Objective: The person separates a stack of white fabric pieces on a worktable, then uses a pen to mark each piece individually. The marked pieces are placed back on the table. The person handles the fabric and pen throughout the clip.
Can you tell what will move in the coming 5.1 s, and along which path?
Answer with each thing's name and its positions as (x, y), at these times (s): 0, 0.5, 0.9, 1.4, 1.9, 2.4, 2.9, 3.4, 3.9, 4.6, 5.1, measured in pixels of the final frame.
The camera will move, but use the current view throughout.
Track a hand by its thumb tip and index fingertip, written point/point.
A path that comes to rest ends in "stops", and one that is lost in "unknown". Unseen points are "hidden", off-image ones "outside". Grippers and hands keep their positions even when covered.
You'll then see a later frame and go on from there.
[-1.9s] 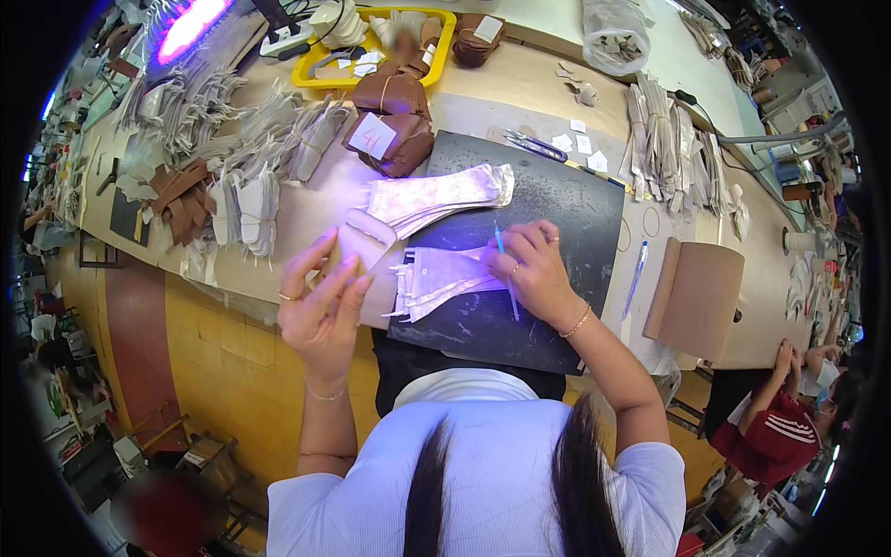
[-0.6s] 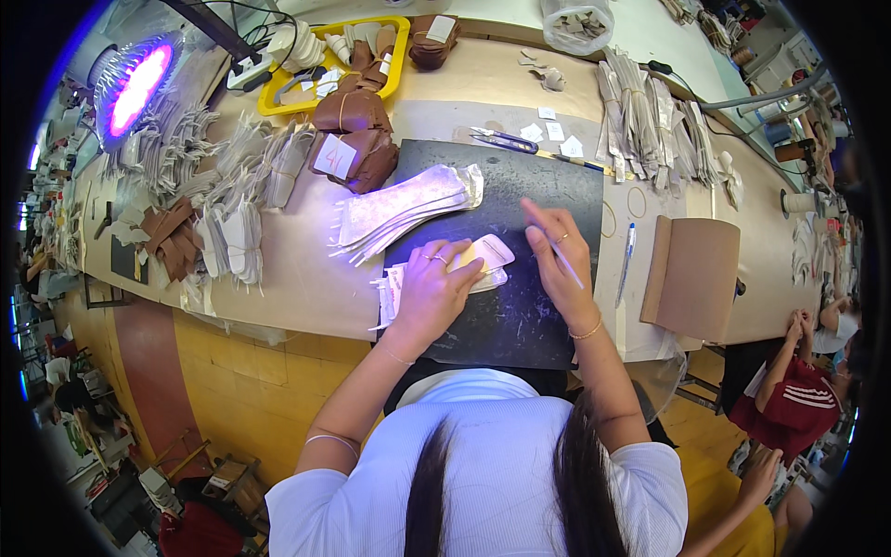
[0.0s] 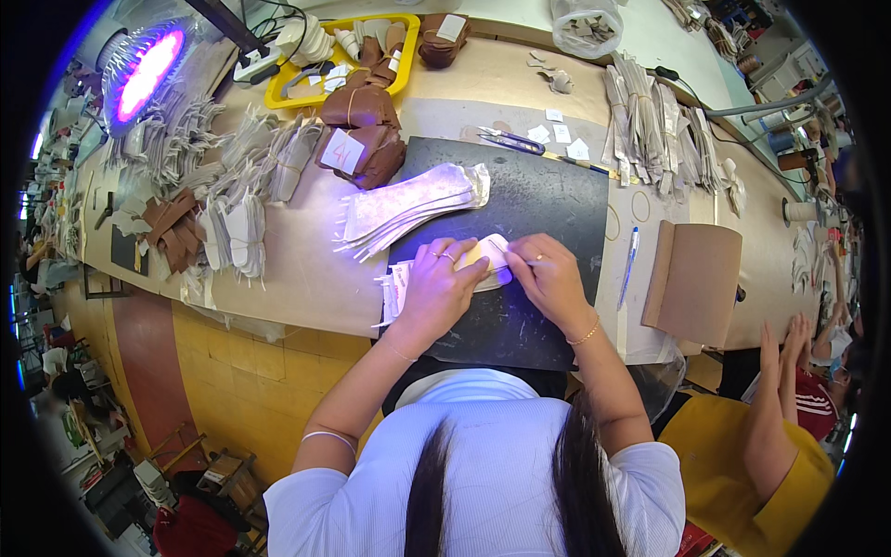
light blue marking pen: (558, 260) (564, 265) (556, 271) (553, 267) (523, 262) (558, 288) (428, 195) (433, 192) (435, 244) (428, 188) (547, 202)
tan slotted card template: (459, 265) (457, 264) (419, 200) (455, 271) (452, 272) (455, 272) (457, 274) (431, 309) (310, 297) (272, 269) (419, 197)
white fabric piece: (445, 278) (445, 272) (411, 204) (406, 212) (406, 212) (406, 212) (401, 219) (398, 215) (403, 201) (394, 204) hidden
white fabric piece: hidden hidden (443, 281) (447, 282) (443, 283) (446, 283) (448, 281) (418, 315) (310, 309) (270, 292) (416, 200)
left hand: (485, 277)/(485, 262) (467, 280)/(467, 255) (426, 218)/(423, 193) (472, 286)/(471, 270) (473, 286)/(475, 269) (475, 286)/(475, 267) (477, 286)/(478, 265) (451, 328)/(451, 305) (322, 322)/(316, 282) (267, 261)/(267, 237) (427, 208)/(429, 185)
right hand: (506, 255)/(512, 257) (540, 252)/(538, 256) (534, 256)/(528, 257) (526, 254)/(519, 249) (493, 260)/(496, 256) (522, 267)/(522, 255) (422, 205)/(412, 193) (412, 201)/(414, 195) (405, 245)/(401, 237) (404, 196)/(405, 184) (523, 196)/(525, 176)

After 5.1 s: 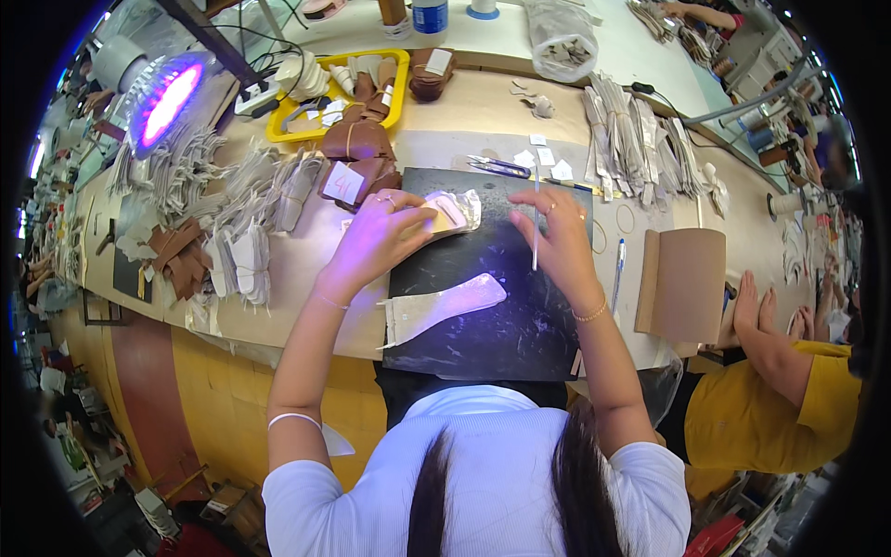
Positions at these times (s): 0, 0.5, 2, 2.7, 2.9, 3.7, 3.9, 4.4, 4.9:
light blue marking pen: (536, 223) (535, 292) (555, 335) (505, 335) (478, 312) (443, 288) (456, 333) (538, 294) (542, 295)
tan slotted card template: (418, 224) (452, 300) (457, 301) (400, 274) (392, 282) (209, 267) (317, 227) (430, 247) (455, 293)
white fabric piece: (443, 304) (448, 303) (449, 305) (407, 297) (418, 294) (212, 270) (323, 231) (420, 240) (410, 227)
left hand: (425, 234)/(427, 213) (465, 317)/(469, 298) (472, 315)/(475, 298) (414, 288)/(410, 258) (408, 297)/(402, 262) (223, 293)/(204, 253) (327, 250)/(317, 213) (440, 264)/(441, 243) (470, 308)/(476, 291)
right hand: (514, 218)/(515, 200) (516, 283)/(512, 276) (522, 320)/(528, 317) (480, 320)/(477, 301) (464, 313)/(449, 293) (443, 310)/(427, 287) (444, 323)/(431, 301) (512, 288)/(513, 268) (525, 283)/(521, 267)

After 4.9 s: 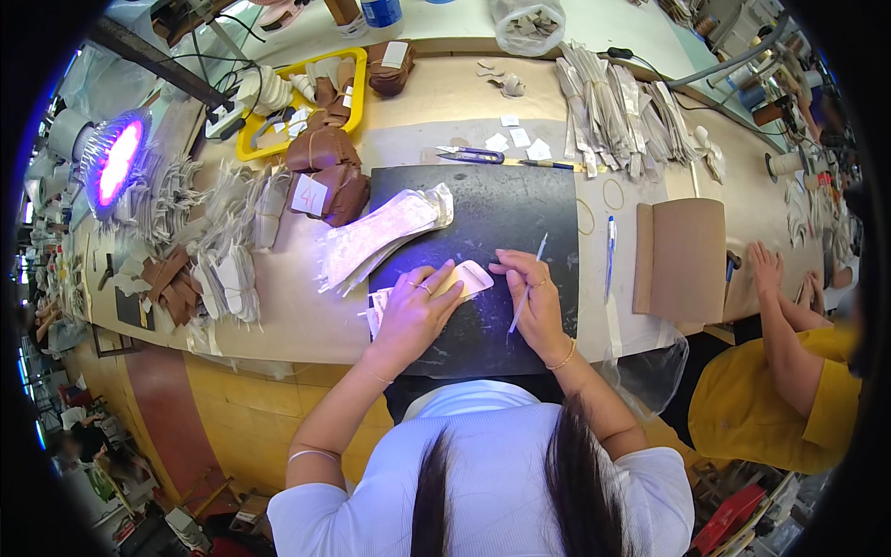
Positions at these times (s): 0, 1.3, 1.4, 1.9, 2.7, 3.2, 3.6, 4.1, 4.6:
light blue marking pen: (528, 284) (533, 312) (525, 309) (529, 302) (522, 305) (483, 307) (529, 315) (541, 277) (555, 250)
tan slotted card template: (439, 290) (438, 299) (434, 296) (388, 232) (428, 302) (424, 303) (429, 303) (392, 268) (458, 298)
white fabric piece: (432, 297) (432, 303) (431, 303) (385, 231) (385, 224) (385, 224) (385, 224) (385, 224) hidden
white fabric piece: hidden hidden hidden (420, 307) (420, 308) (419, 309) (421, 308) (381, 269) (374, 238)
left hand: (455, 304)/(459, 286) (462, 305)/(464, 289) (448, 303)/(448, 284) (406, 256)/(405, 235) (446, 316)/(447, 298) (448, 314)/(450, 296) (450, 312)/(448, 296) (405, 288)/(402, 263) (471, 309)/(472, 272)
right hand: (508, 273)/(502, 256) (503, 289)/(505, 287) (499, 293)/(499, 283) (503, 287)/(501, 273) (497, 291)/(495, 280) (465, 294)/(467, 289) (498, 297)/(504, 296) (524, 267)/(518, 249) (553, 252)/(536, 222)

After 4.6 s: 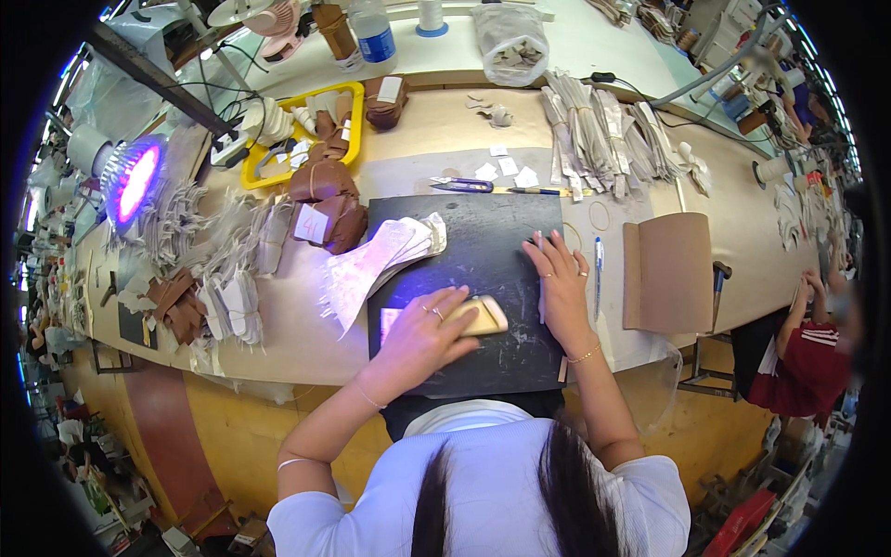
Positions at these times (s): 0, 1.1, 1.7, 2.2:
light blue marking pen: (542, 272) (496, 273) (496, 273) hidden
stack of white fabric pieces: (381, 260) (386, 251) (398, 273) (410, 280)
left hand: (464, 331)/(464, 296) (407, 256)/(387, 223) (414, 284)/(398, 257) (391, 322)/(404, 277)
right hand: (543, 274)/(525, 247) (576, 222)/(579, 223) (559, 242)/(573, 217) (426, 303)/(422, 254)

